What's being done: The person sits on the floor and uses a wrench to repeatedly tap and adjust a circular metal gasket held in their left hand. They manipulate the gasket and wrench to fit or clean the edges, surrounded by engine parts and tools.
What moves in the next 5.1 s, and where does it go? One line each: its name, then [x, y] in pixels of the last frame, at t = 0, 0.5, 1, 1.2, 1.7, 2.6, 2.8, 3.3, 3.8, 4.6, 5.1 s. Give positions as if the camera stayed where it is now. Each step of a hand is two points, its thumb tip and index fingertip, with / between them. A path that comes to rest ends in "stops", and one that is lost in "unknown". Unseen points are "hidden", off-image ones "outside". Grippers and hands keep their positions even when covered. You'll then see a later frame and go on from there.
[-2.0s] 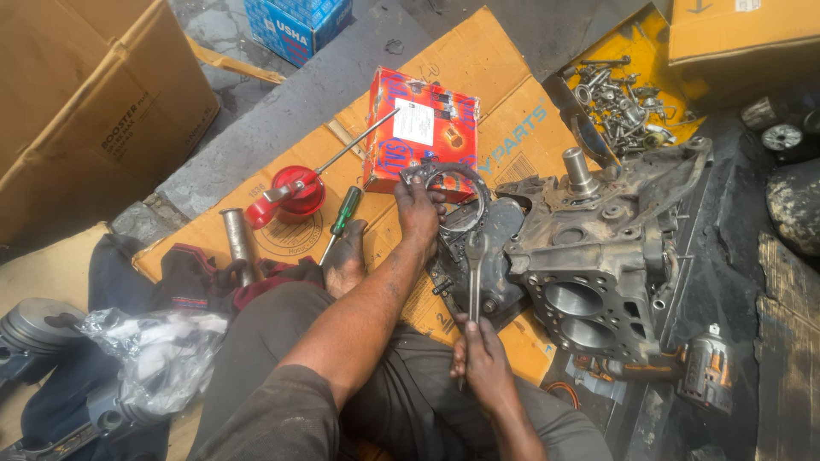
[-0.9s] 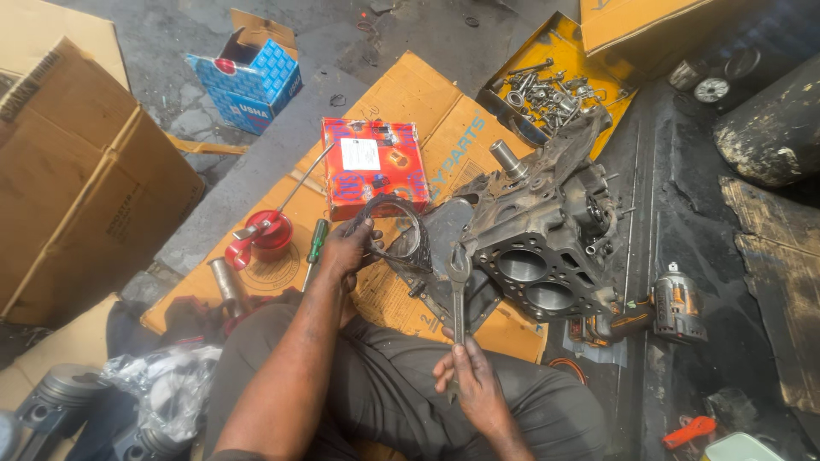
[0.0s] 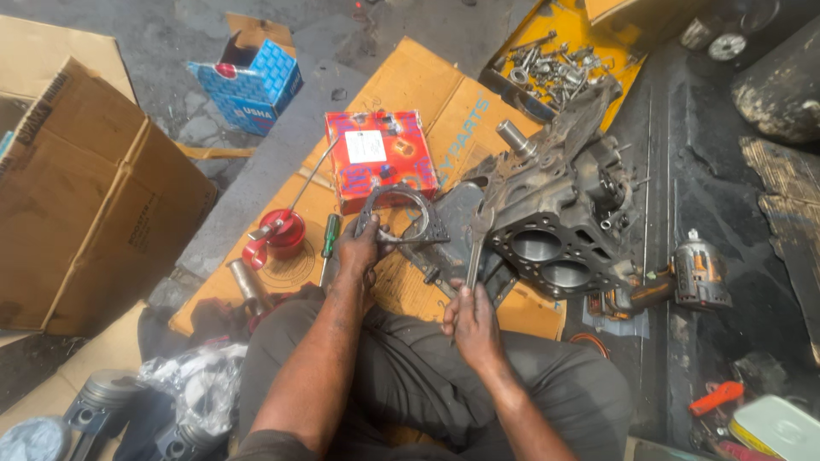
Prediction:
circular metal gasket housing: [398, 216] [400, 215] [416, 244] [391, 250] [248, 365] [268, 348] [265, 348] [269, 345] [265, 341] [272, 327] [272, 331]
large open-ended steel wrench: [471, 277] [475, 318] [449, 394] [433, 397] [361, 428] [390, 392] [355, 401] [394, 390] [348, 393] [412, 389] [353, 389]
left hand: [373, 218]/[373, 216] [377, 217]/[376, 215] [392, 239]/[393, 241] [348, 246]/[358, 244] [158, 334]/[184, 344] [191, 312]/[218, 309] [189, 310]/[217, 311] [197, 306]/[217, 318] [199, 303]/[221, 310] [207, 279]/[227, 295] [215, 284]/[231, 301]
right hand: [466, 288]/[451, 284] [466, 328]/[458, 317] [438, 420]/[432, 378] [439, 435]/[425, 393] [378, 443]/[373, 419] [392, 405]/[396, 399] [364, 413]/[379, 406] [388, 400]/[388, 404] [357, 406]/[372, 394] [385, 393]/[381, 401] [363, 401]/[373, 388]

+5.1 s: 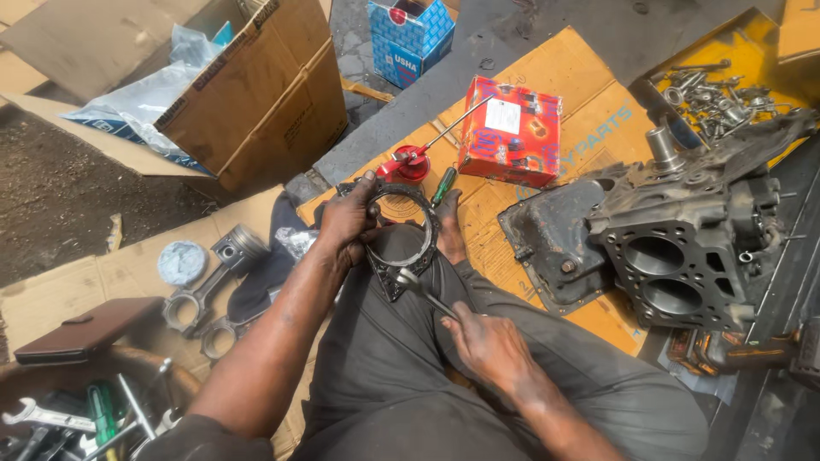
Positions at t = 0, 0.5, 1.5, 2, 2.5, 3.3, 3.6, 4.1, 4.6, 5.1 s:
circular metal gasket housing: [397, 232] [403, 222] [412, 216] [408, 223] [409, 223] [402, 226] [406, 223] [403, 227] stops
large open-ended steel wrench: [443, 309] [500, 305] [503, 302] [456, 304] [495, 326] [460, 302] [461, 301] [448, 305] [493, 298] [458, 300]
left hand: [369, 174]/[375, 194] [374, 163]/[380, 186] [397, 147]/[396, 181] [393, 161]/[405, 184] [397, 156]/[400, 189] [388, 163]/[402, 179] [391, 159]/[390, 194] [382, 169]/[389, 187] [374, 168]/[379, 194] [373, 171]/[379, 190]
right hand: [450, 321]/[461, 316] [492, 313]/[481, 311] [488, 298]/[482, 301] [457, 312]/[465, 312] [474, 318]/[472, 329] [461, 316]/[467, 306] [461, 310]/[467, 303] [442, 312]/[457, 307] [483, 299]/[475, 309] [456, 307]/[463, 303]

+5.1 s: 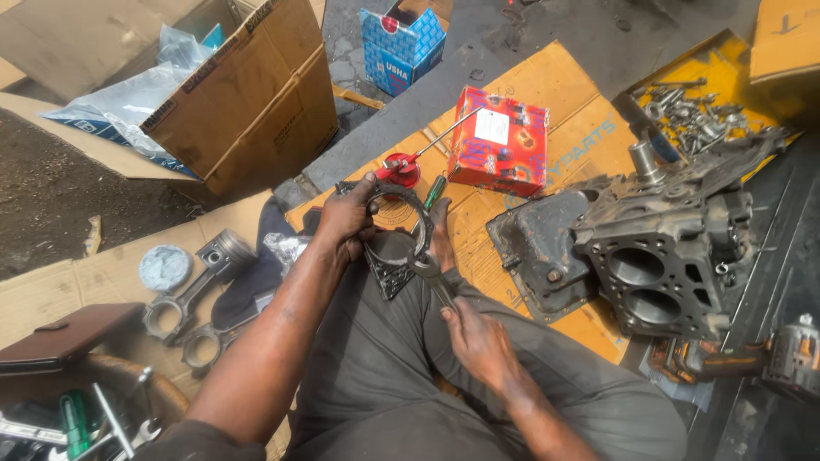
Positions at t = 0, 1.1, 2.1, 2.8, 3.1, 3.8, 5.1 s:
circular metal gasket housing: [391, 230] [372, 248] [374, 245] [371, 242] [379, 244] [374, 260] [361, 271]
large open-ended steel wrench: [450, 305] [479, 337] [481, 336] [462, 332] [499, 333] [450, 312] [446, 341]
left hand: [369, 175]/[374, 194] [351, 187]/[356, 206] [354, 184]/[357, 207] [357, 177]/[355, 209] [363, 183]/[361, 206] [372, 199]/[369, 227] [358, 205]/[360, 230]
right hand: [448, 312]/[455, 308] [471, 354]/[464, 336] [469, 346]/[468, 333] [455, 346]/[456, 340] [479, 339]/[475, 334] [456, 328]/[466, 325] [454, 358]/[459, 346]

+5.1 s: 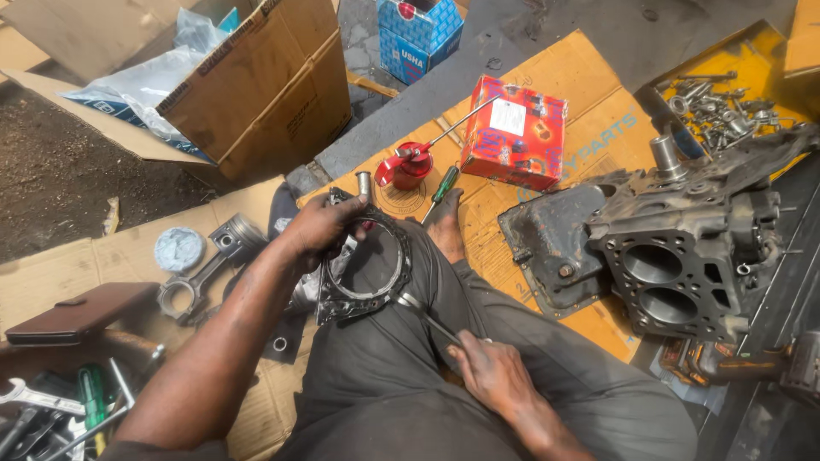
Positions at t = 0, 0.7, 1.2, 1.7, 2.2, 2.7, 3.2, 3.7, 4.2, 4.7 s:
circular metal gasket housing: [365, 261] [365, 264] [363, 270] [382, 251] [372, 257] [384, 244] [378, 250] [384, 244] [375, 246] [378, 241]
large open-ended steel wrench: [450, 334] [472, 319] [451, 326] [476, 321] [440, 329] [468, 321] [450, 318] [489, 334] [453, 311] [470, 308]
left hand: [364, 195]/[365, 220] [357, 199]/[359, 225] [360, 201]/[350, 211] [354, 191]/[364, 213] [342, 197]/[357, 221] [352, 187]/[358, 204] [348, 191]/[354, 208] [347, 189]/[358, 208] [341, 188]/[353, 200] [337, 189]/[354, 202]
right hand: [457, 351]/[463, 339] [468, 331]/[472, 337] [451, 338]/[460, 336] [477, 343]/[482, 322] [443, 344]/[456, 344] [464, 338]/[462, 333] [448, 333]/[458, 324] [468, 331]/[463, 339] [448, 329]/[457, 320] [465, 330]/[459, 324]

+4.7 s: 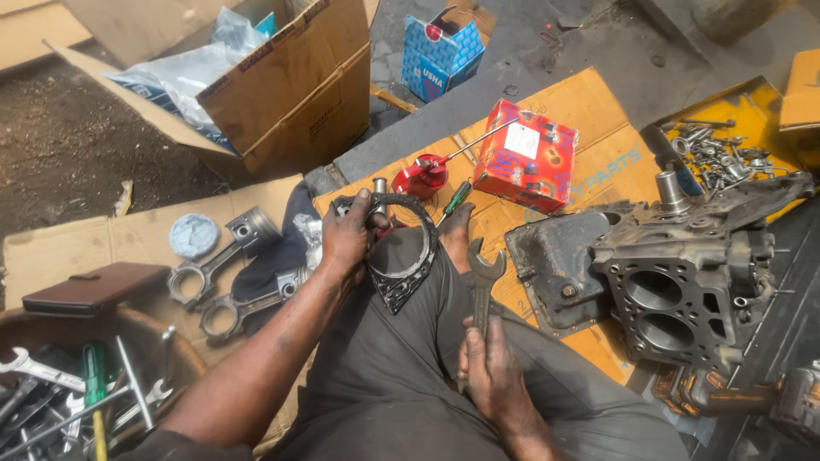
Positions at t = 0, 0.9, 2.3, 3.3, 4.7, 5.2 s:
circular metal gasket housing: [397, 243] [403, 251] [377, 292] stops
large open-ended steel wrench: [479, 315] [483, 347] [469, 321] [485, 315] [468, 298] [458, 302]
left hand: [364, 190]/[377, 204] [347, 189]/[383, 214] [414, 231]/[403, 247] [414, 234]/[402, 243] [415, 231]/[402, 240] [407, 225]/[392, 250]
right hand: [473, 335]/[467, 330] [464, 379]/[467, 346] [472, 333]/[477, 330] [481, 323]/[483, 326] [469, 310]/[475, 306] [457, 316]/[469, 320]

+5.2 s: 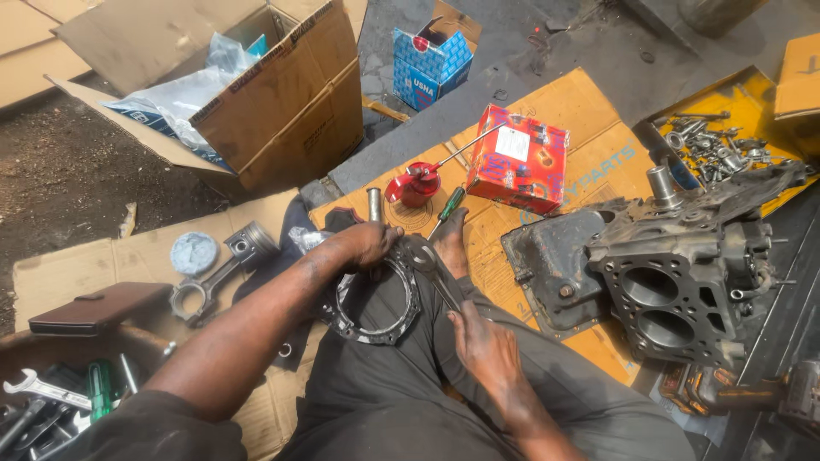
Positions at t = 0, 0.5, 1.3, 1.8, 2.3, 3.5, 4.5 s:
circular metal gasket housing: [374, 298] [375, 292] [379, 295] [380, 293] [378, 294] [378, 292] [379, 279]
large open-ended steel wrench: [455, 301] [453, 303] [465, 307] [474, 300] [459, 298] [487, 327] [483, 320]
left hand: [402, 226]/[388, 251] [404, 225]/[389, 250] [403, 230]/[384, 262] [408, 227]/[388, 259] [408, 226]/[387, 254] [407, 226]/[385, 252] [405, 215]/[385, 229]
right hand: [453, 315]/[466, 318] [451, 315]/[464, 311] [464, 319]/[478, 321] [470, 309]/[476, 314] [465, 311]/[474, 306] [485, 339]/[486, 337] [475, 329]/[475, 341]

